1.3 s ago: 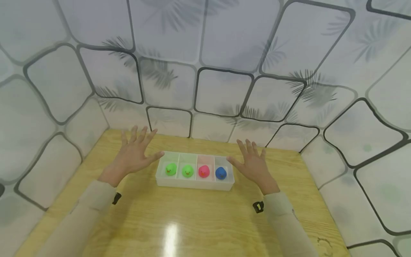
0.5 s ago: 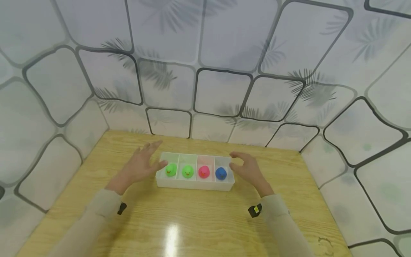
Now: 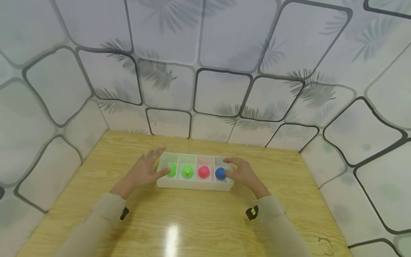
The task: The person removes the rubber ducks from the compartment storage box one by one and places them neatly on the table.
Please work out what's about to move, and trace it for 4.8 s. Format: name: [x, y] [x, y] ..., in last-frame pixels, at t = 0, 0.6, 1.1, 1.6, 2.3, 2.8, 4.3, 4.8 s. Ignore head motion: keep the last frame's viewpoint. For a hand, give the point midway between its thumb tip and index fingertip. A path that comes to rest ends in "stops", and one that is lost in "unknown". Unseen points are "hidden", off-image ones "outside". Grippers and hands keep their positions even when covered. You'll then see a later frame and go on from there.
blue rubber duck: [220, 173] [220, 173] [220, 173] [221, 174] [221, 174] [221, 173] [233, 160] [241, 159]
right hand: [224, 166] [222, 172] [222, 173] [221, 173] [220, 175] [219, 174] [231, 159] [241, 158]

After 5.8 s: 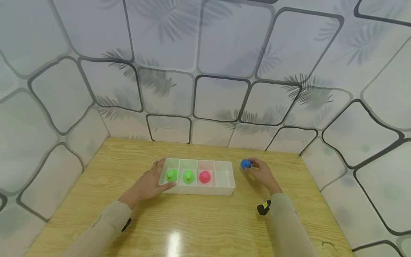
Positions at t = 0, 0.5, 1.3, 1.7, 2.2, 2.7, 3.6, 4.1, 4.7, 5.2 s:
right hand: [246, 164] [247, 166] [245, 168] [246, 167] [244, 161] [239, 157] [222, 162] [216, 167] [211, 173] [209, 175]

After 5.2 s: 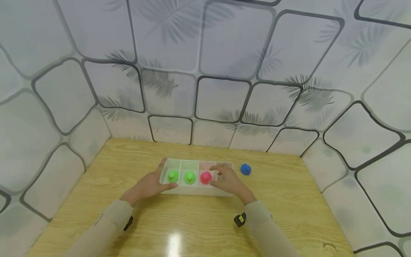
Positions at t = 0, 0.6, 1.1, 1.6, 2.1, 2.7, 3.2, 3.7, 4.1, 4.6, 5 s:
pink rubber duck: [205, 178] [205, 178] [206, 177] [206, 178] [207, 176] [210, 172] [214, 171] [220, 169] [224, 167] [235, 165] [241, 164]
right hand: [210, 176] [208, 177] [206, 178] [206, 177] [207, 176] [210, 173] [214, 172] [219, 169] [223, 167] [231, 166] [238, 165]

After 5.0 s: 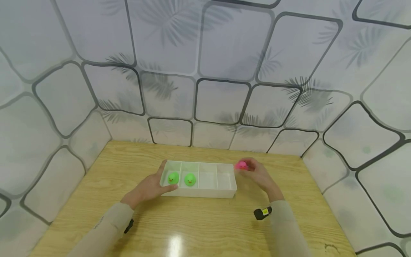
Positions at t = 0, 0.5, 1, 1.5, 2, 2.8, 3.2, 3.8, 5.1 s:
pink rubber duck: [241, 166] [248, 165] [255, 164] [257, 165] [258, 168] [257, 170] [257, 169] [256, 169] hidden
right hand: [239, 167] [246, 164] [253, 164] [256, 164] [257, 168] [256, 169] [255, 169] [255, 167] [232, 154]

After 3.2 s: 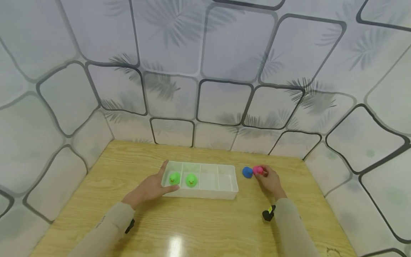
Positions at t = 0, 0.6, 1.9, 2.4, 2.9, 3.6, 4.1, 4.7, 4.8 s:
right hand: [257, 170] [257, 169] [234, 155] [215, 161] [205, 165] [196, 173] [191, 177] stops

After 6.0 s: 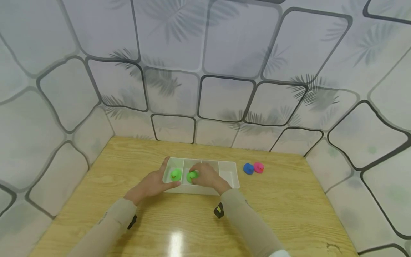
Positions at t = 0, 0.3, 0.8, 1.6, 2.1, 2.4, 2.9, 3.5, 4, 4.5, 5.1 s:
green rubber duck: [192, 176] [191, 176] [195, 170] [202, 166] [208, 165] [212, 164] [223, 160] [233, 159] [243, 158] [254, 159] [263, 160]
right hand: [191, 176] [190, 177] [193, 170] [198, 167] [204, 166] [209, 164] [221, 160] [233, 158] [244, 157] [254, 158] [263, 159]

